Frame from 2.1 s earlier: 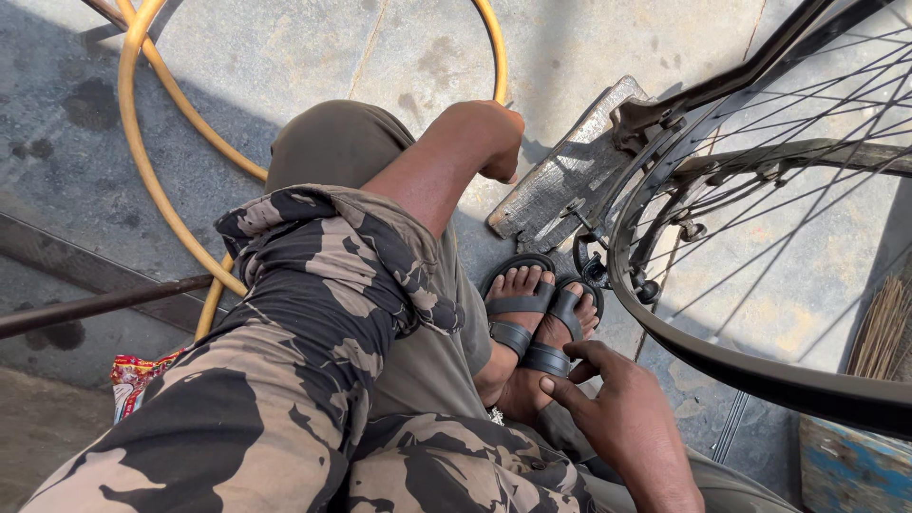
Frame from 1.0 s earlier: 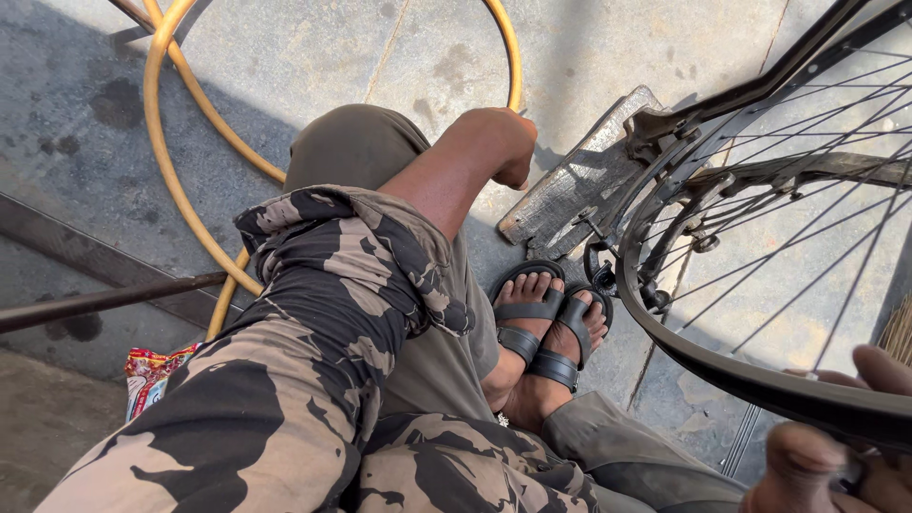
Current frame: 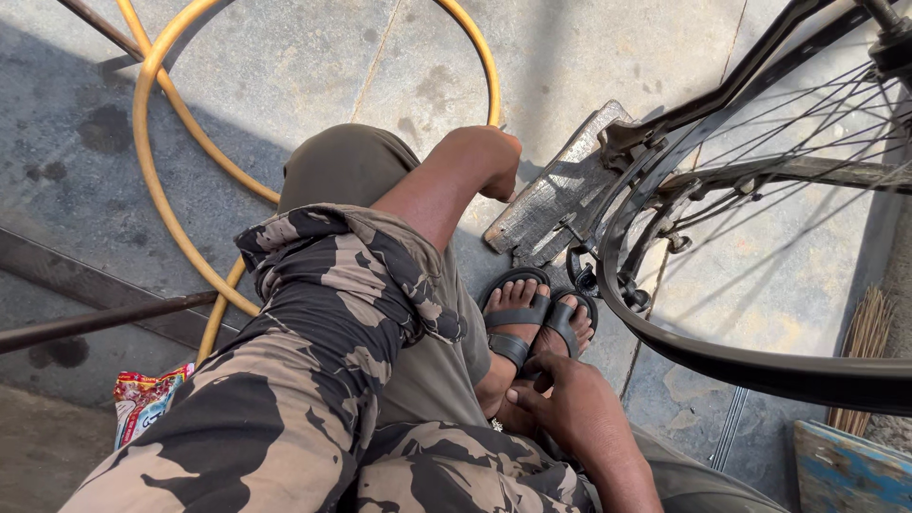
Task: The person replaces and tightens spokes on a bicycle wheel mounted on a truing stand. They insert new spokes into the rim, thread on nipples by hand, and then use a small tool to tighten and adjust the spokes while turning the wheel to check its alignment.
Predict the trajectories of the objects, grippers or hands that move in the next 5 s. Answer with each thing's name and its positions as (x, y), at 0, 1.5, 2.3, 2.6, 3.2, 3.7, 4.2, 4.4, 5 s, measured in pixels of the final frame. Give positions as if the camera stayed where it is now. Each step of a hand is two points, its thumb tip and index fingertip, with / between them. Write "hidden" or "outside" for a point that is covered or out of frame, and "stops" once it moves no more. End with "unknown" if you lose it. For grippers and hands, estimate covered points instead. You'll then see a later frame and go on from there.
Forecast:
black spoked bicycle wheel: (795, 178) (795, 178) (795, 178) (869, 150) (864, 142) (860, 146) (868, 144) stops
left hand: (493, 190)/(491, 171) (493, 192)/(487, 172) (555, 209)/(553, 169) (597, 299)/(592, 209) (610, 293)/(575, 220) stops

